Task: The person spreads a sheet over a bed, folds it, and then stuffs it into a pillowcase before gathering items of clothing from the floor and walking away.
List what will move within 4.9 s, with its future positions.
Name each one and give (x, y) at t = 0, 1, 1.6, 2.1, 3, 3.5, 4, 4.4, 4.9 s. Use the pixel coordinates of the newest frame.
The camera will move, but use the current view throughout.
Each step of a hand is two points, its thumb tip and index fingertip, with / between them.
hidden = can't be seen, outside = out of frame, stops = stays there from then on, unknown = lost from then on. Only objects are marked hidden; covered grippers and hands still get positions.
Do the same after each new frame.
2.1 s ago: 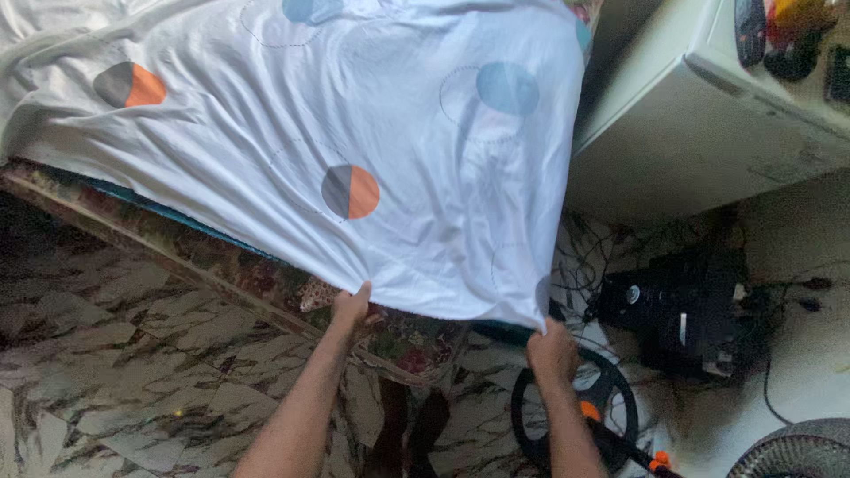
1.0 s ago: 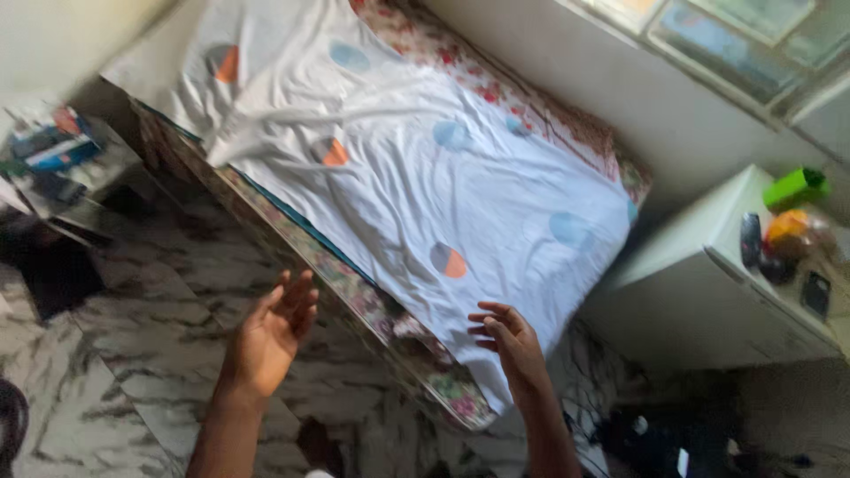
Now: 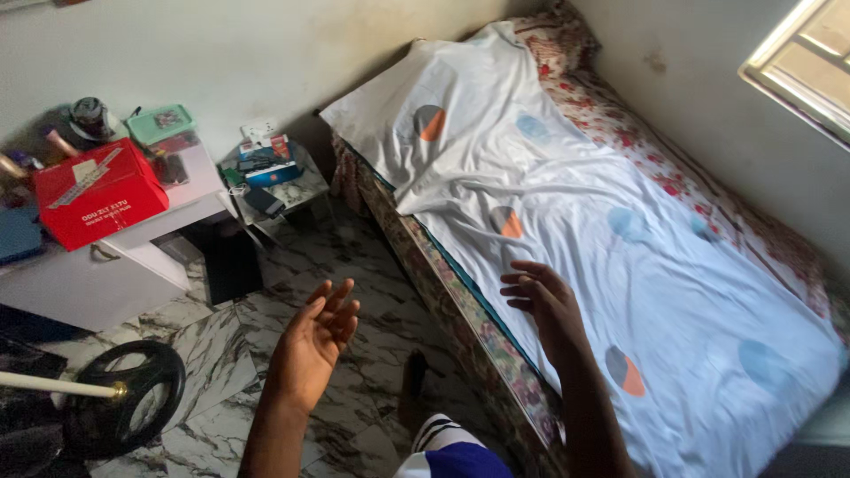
white and teal bed sheet with circles: (571, 239) (571, 239) (571, 239) (571, 239) (571, 239) (474, 87) (469, 64) (469, 58) (459, 26)
left hand: (318, 302)/(332, 286) (324, 119)/(332, 117) (302, 36)/(313, 38) (310, 8)/(320, 13) (367, 11)/(373, 17) (372, 27)/(377, 34) (381, 31)/(386, 36) (386, 39)/(390, 44) (420, 9)/outside
right hand: (525, 280)/(512, 267) (479, 110)/(473, 108) (435, 38)/(433, 41) (421, 27)/(422, 31) (434, 17)/(427, 13) (426, 21)/(431, 13) (429, 10)/(430, 2) (432, 12)/outside outside

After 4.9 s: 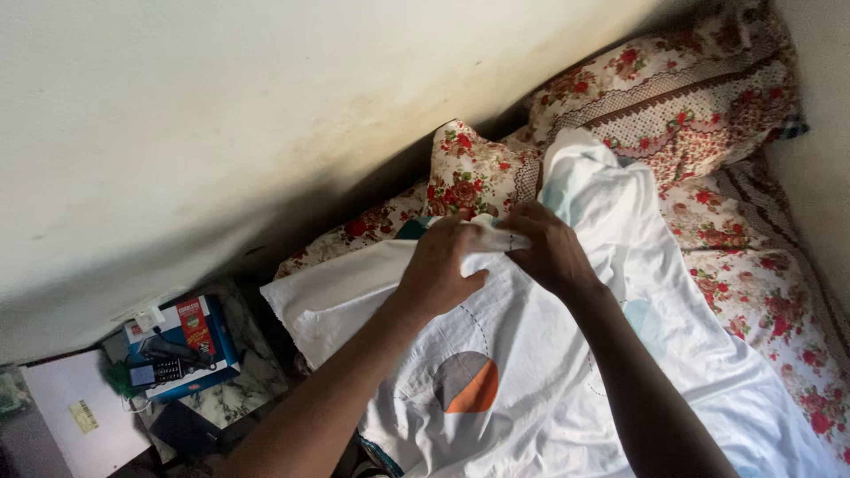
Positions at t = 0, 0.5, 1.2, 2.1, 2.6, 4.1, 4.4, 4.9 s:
white and teal bed sheet with circles: (571, 392) (579, 407) (573, 396) (577, 397) (558, 377) outside outside outside
left hand: (487, 271)/(480, 231) (423, 327)/(423, 307) (420, 316)/(413, 299) (367, 279)/(362, 266) (348, 291)/(339, 281) (342, 425)/(335, 394) (342, 453)/(337, 421) (355, 463)/(350, 432)
right hand: (499, 243)/(497, 225) (516, 290)/(507, 265) (529, 270)/(529, 256) (575, 259)/(574, 236) (603, 176)/(614, 189) (663, 334)/(660, 323) (680, 380)/(673, 368) (721, 442)/(708, 426)

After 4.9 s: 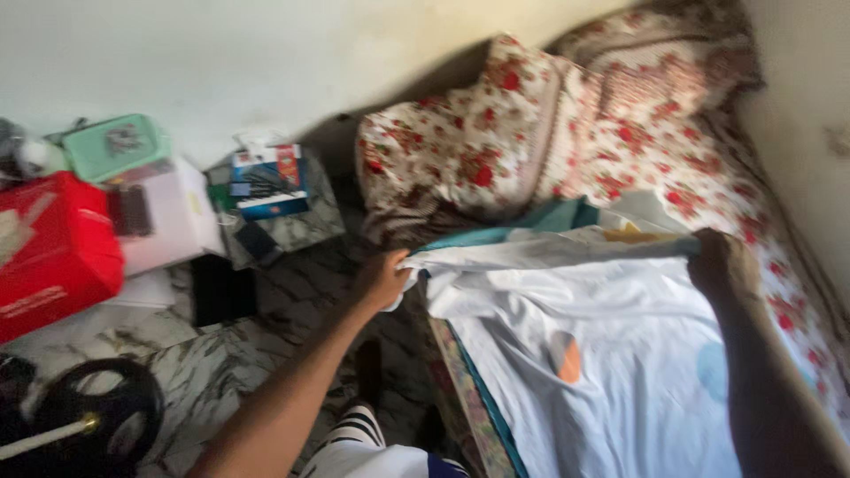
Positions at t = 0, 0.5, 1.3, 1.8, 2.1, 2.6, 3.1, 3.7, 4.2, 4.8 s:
white and teal bed sheet with circles: (611, 365) (636, 455) outside outside outside outside outside outside outside outside
left hand: (411, 267)/(406, 250) (443, 340)/(437, 320) outside outside outside outside outside outside outside outside
right hand: (697, 250)/(688, 244) (744, 364)/(740, 358) outside outside outside outside outside outside outside outside

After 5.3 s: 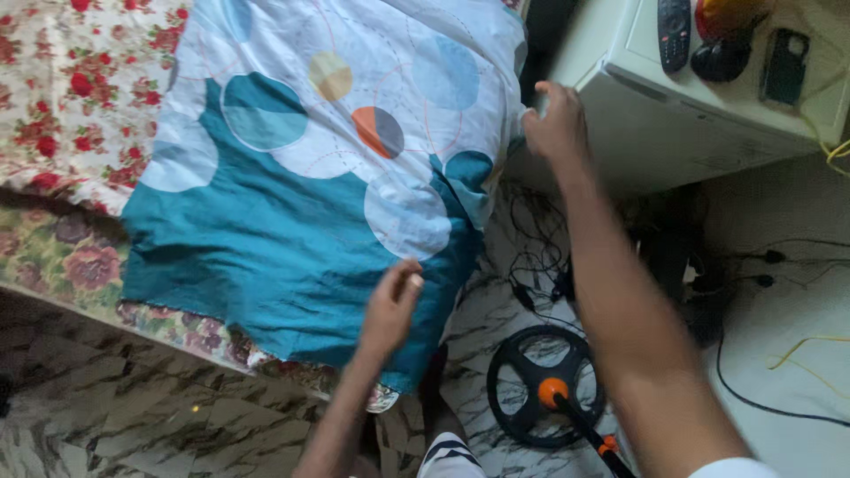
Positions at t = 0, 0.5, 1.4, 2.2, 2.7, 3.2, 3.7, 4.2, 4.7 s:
white and teal bed sheet with circles: (339, 173) (339, 173) (339, 173) (339, 173) (339, 173) (339, 173) (339, 173) (339, 173) (369, 83)
left hand: (418, 278)/(418, 264) (210, 367)/(242, 316) outside outside outside outside outside outside (89, 42)/(120, 50)
right hand: (531, 113)/(543, 86) (481, 187)/(489, 156) outside outside outside outside outside (119, 145)/(140, 142) (202, 129)/(228, 129)

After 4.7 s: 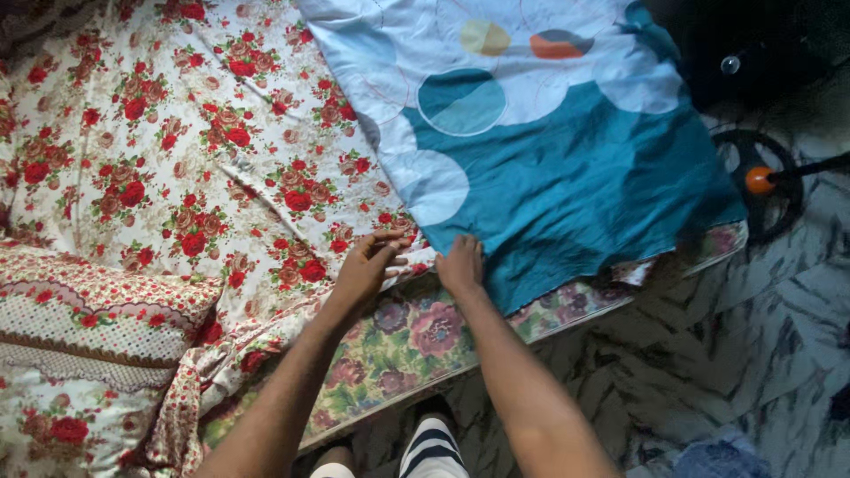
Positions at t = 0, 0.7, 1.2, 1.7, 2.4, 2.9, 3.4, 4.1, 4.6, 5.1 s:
white and teal bed sheet with circles: (531, 106) (521, 119) (537, 106) (536, 123) (490, 166) (468, 206) (452, 225) (445, 222) (427, 216) (427, 217)
left hand: (393, 244)/(402, 234) (396, 237)/(406, 240) (429, 167)/(429, 181) (402, 98)/(406, 103) (289, 174)/(290, 164) (238, 243)/(243, 233) (193, 322)/(194, 308) (149, 216)/(115, 193) (144, 244)/(153, 240) (189, 249)/(149, 225)
right hand: (437, 256)/(455, 238) (507, 264)/(505, 263) (481, 274)/(498, 278) (497, 299)/(511, 271) (432, 400)/(434, 369) outside/(409, 469) outside outside outside/(343, 450) outside/(352, 456)

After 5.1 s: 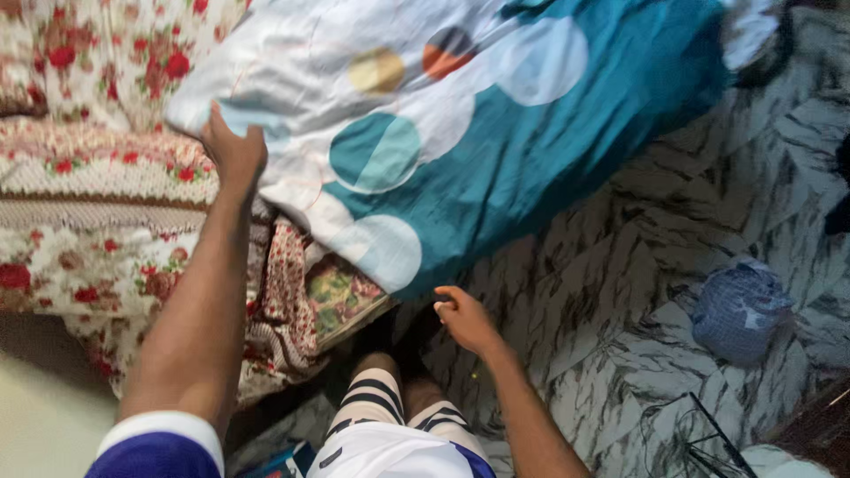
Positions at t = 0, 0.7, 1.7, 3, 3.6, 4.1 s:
white and teal bed sheet with circles: (445, 106) (438, 78) stops
left hand: (248, 128)/(208, 102) (586, 218)/(589, 179) outside outside outside outside
right hand: (437, 309)/(438, 293) (716, 369)/(683, 332) outside outside outside outside

